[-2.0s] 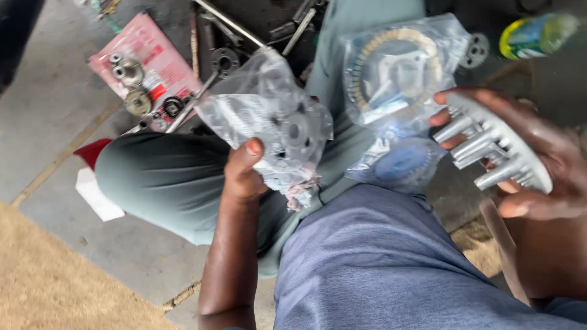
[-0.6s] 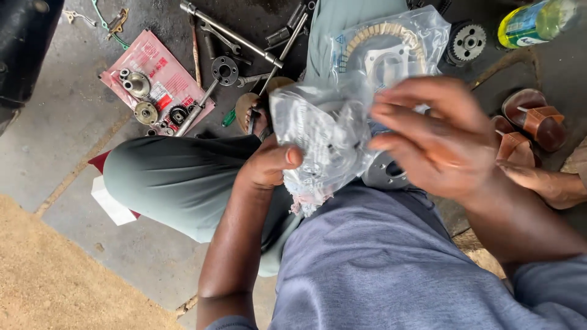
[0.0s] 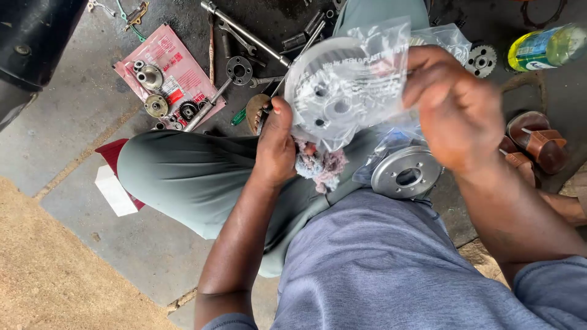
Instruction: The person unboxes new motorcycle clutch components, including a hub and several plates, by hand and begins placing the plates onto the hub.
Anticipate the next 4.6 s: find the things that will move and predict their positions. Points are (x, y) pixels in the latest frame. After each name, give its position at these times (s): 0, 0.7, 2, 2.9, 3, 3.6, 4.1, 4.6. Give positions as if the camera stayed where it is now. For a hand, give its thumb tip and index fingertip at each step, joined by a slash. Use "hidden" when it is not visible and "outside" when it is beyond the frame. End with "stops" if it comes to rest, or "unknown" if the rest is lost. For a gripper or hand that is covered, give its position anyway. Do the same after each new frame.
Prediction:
silver clutch pressure plate with posts: (407, 173) (407, 173) (450, 194) (421, 192) (406, 181) (367, 185) (363, 182) (376, 183)
silver splined clutch hub: (332, 96) (420, 73) (467, 213) (451, 202) (441, 189) (395, 198) (395, 189) (405, 191)
small clear printed plastic bag: (353, 82) (291, 86) (391, 212) (282, 254) (254, 253) (241, 239) (242, 239) (249, 253)
blue-tinted plastic bag: (390, 147) (390, 147) (390, 147) (345, 176) (317, 184) (288, 186) (287, 176) (281, 189)
stack of toothed steel clutch plates: (408, 163) (408, 163) (408, 163) (336, 184) (319, 184) (320, 172) (318, 166) (327, 176)
crumpled pink and grey rag: (320, 165) (288, 158) hidden hidden hidden (286, 218) (287, 212) (306, 208)
left hand: (273, 102)/(313, 105) (227, 97)/(251, 89) (382, 165)/(374, 156) (295, 179)/(301, 181) (271, 177)/(281, 180) (264, 162)/(282, 159) (261, 159)/(278, 161) (263, 166)/(280, 168)
right hand: (399, 90)/(403, 71) (467, 82)/(452, 52) (478, 194)/(471, 176) (469, 162)/(452, 163) (455, 155)/(441, 155) (404, 162)/(411, 155) (405, 169)/(413, 162) (423, 164)/(429, 152)

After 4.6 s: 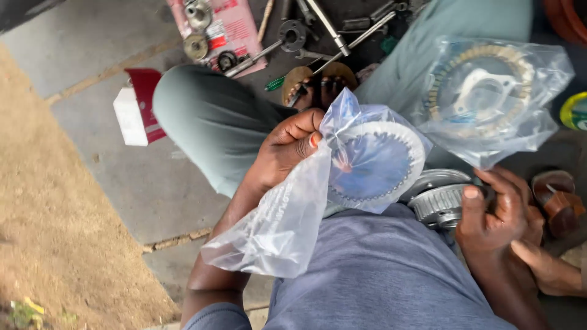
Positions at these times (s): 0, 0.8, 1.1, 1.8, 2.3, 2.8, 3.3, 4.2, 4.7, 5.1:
small clear printed plastic bag: (275, 220) (424, 220) (421, 222) (346, 161) (348, 188) (381, 194) (358, 167) (327, 180) (144, 114) (168, 146)
blue-tinted plastic bag: (371, 156) (470, 164) (461, 167) (407, 175) (436, 177) (483, 122) (439, 83) (406, 118) (50, 39) (106, 171)
stack of toothed steel clutch plates: (374, 165) hidden hidden (420, 184) (437, 190) (474, 134) (392, 108) (388, 131) (504, 63) (463, 86)
crumpled pink and grey rag: (338, 192) (352, 195) (340, 199) hidden hidden hidden hidden hidden (196, 120) (191, 161)
left hand: (316, 135)/(330, 143) (431, 159)/(436, 156) (406, 193)/(415, 155) (328, 128)/(339, 120) (355, 128)/(353, 138) (389, 155)/(390, 118) (357, 117)/(362, 115) (326, 109)/(323, 133) (64, 102)/(77, 60) (147, 168)/(138, 165)
right hand: (468, 183)/(477, 172) (477, 180)/(493, 154) (470, 187)/(488, 159) (447, 200)/(462, 160) (473, 200)/(477, 170) (552, 143)/(525, 90) (497, 136)/(539, 105) (427, 150)/(433, 142) (535, 101)/(513, 94) (483, 116)/(473, 114)

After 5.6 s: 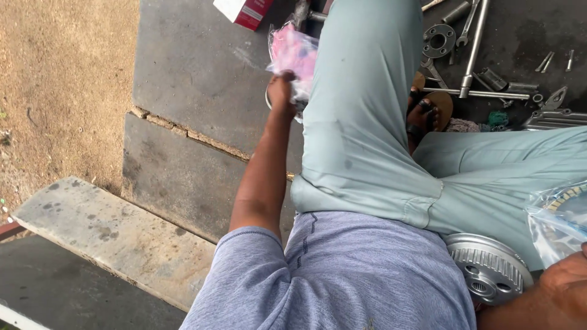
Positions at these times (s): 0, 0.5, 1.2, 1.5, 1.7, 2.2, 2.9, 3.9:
silver clutch pressure plate with posts: (479, 240) (479, 240) (479, 240) (479, 240) (479, 240) (479, 240) (494, 259) (478, 262)
silver splined clutch hub: (486, 272) (486, 272) (486, 272) (486, 272) (486, 272) (486, 272) (496, 290) (478, 248)
small clear printed plastic bag: (293, 60) (308, 71) hidden hidden hidden hidden hidden hidden
stack of toothed steel clutch plates: hidden hidden outside outside outside outside (497, 297) (477, 249)
stack of tan friction plates: (569, 206) (569, 206) (569, 206) (569, 206) (569, 206) (569, 206) (569, 206) (569, 220)
crumpled pink and grey rag: hidden hidden hidden hidden (256, 74) (506, 231) (459, 245) (548, 193)
left hand: (290, 74)/(292, 73) (283, 87)/(309, 98) (312, 130)/(309, 136) (282, 111)/(286, 113) (237, 55)/(246, 51) (523, 261)/(525, 225) (494, 252)/(502, 246) (580, 214)/(569, 202)
right hand: outside/(574, 244) outside/(574, 245) outside outside outside outside (507, 300)/(534, 296) outside

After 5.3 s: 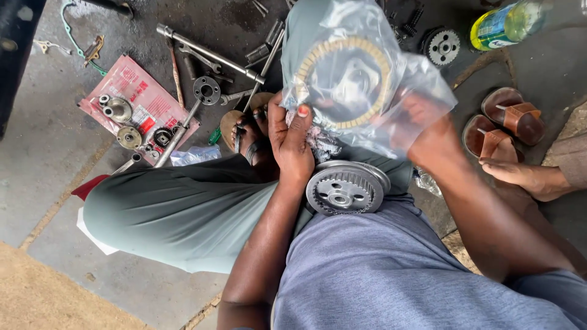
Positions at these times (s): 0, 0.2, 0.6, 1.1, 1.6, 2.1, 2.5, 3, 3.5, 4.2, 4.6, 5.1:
silver splined clutch hub: (343, 191) (343, 191) (343, 191) (343, 191) (343, 191) (343, 191) (343, 191) (343, 191) (339, 188) (325, 198) (333, 182) (322, 161)
stack of toothed steel clutch plates: (342, 193) (342, 193) (342, 193) (342, 193) (342, 193) (342, 193) (342, 193) (342, 193) (338, 192) (324, 200) (332, 185) (319, 162)
large clear plastic bag: (365, 82) (376, 83) (378, 88) (383, 99) (344, 79) (73, 168) (128, 210) (157, 225) hidden hidden hidden hidden
stack of tan friction plates: (344, 82) (354, 85) (367, 99) (369, 104) (472, 118) (378, 184) (391, 170) (404, 157) (380, 184) (384, 123) (361, 71) (340, 46)
square silver lifter plate: (353, 81) (361, 84) (371, 93) (362, 109) (496, 134) (397, 187) (405, 170) (415, 156) (392, 188) (398, 120) (365, 57) (349, 35)
crumpled pink and grey rag: (321, 142) (326, 147) (326, 144) (327, 147) (305, 144) (100, 207) (159, 232) (149, 260) (298, 179) (286, 195) (288, 186) (285, 176)
left hand: (304, 111)/(298, 93) (314, 115)/(310, 110) (311, 114)/(309, 114) (314, 114)/(313, 113) (268, 119)/(270, 121) (34, 224)/(25, 226) (126, 246)/(133, 250) (126, 260)/(115, 267) (331, 192)/(311, 160) (315, 207)/(309, 181) (316, 182)/(313, 159) (295, 156)/(301, 131)
right hand: (388, 124)/(382, 106) (390, 110)/(387, 95) (382, 103)/(391, 80) (380, 112)/(382, 94) (508, 124)/(490, 110) (397, 168)/(376, 159) (395, 149)/(388, 147) (408, 137)/(396, 136) (394, 167)/(378, 160) (407, 101)/(389, 95) (379, 40)/(374, 19) (353, 15)/outside

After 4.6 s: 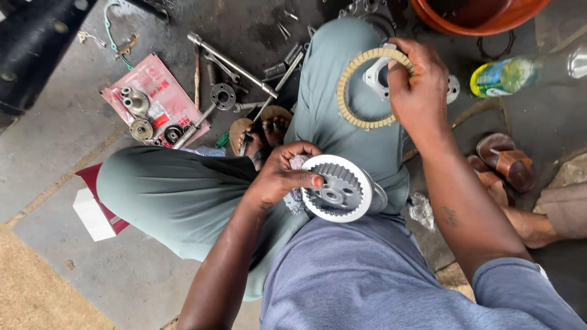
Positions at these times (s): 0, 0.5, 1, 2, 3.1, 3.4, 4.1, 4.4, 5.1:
silver splined clutch hub: (337, 188) (329, 166) (329, 161) (329, 162) (300, 120) (300, 119) (296, 147) (287, 142) (158, 146)
stack of toothed steel clutch plates: (336, 189) (327, 165) (326, 160) (325, 162) (362, 198) (363, 197) (369, 198) stops
stack of tan friction plates: (376, 89) (360, 65) (354, 61) (366, 75) stops
square silver lifter plate: (382, 77) (369, 56) (370, 51) (371, 65) stops
crumpled pink and grey rag: (295, 183) (294, 173) (295, 175) (290, 181) (273, 174) (273, 172) (305, 195) (313, 196) (255, 186)
left hand: (322, 183)/(322, 162) (307, 155)/(314, 135) (306, 148)/(317, 131) (298, 153)/(307, 134) (259, 132)/(266, 117) (258, 130)/(266, 115) (261, 190)/(282, 87) (212, 159)/(293, 114) (67, 221)/(93, 79)
right hand: (395, 64)/(393, 46) (375, 41)/(371, 20) (371, 45)/(374, 17) (390, 167)/(378, 94) (359, 199)/(357, 178) (359, 198)/(363, 164) (304, 162)/(310, 97) (283, 164)/(295, 87) (275, 204)/(264, 189)

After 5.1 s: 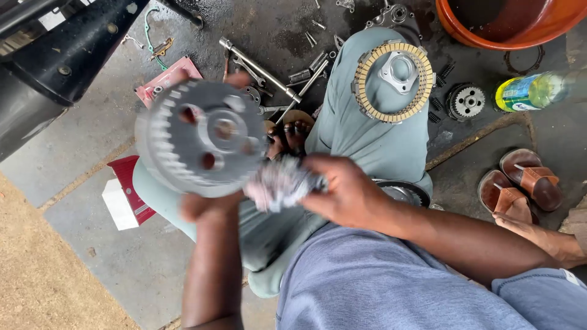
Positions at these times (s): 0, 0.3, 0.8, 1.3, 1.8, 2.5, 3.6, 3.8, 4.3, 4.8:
silver splined clutch hub: (204, 138) (178, 66) (252, 56) (267, 67) (258, 64) (283, 65) stops
single tan friction plate: hidden hidden hidden hidden hidden (392, 84) (460, 54) (453, 53) (413, 73) hidden
crumpled pink and grey rag: (283, 183) (271, 253) (284, 263) stops
left hand: (129, 198)/(154, 74) (106, 104)/(177, 17) (184, 70)/(231, 5) (194, 76)/(251, 10) (196, 71)/(240, 20) (231, 67)/(284, 34) (224, 69)/(279, 34) (224, 69)/(282, 31) (227, 70)/(283, 34) (230, 68)/(284, 34)
right hand: (301, 202)/(292, 187) (280, 283)/(273, 271) (314, 221)/(291, 209) (302, 132)/(302, 34) outside (377, 133)/(420, 50) (422, 115)/(508, 26) (421, 117)/(504, 27) (391, 118)/(452, 38) (373, 128)/(422, 42)

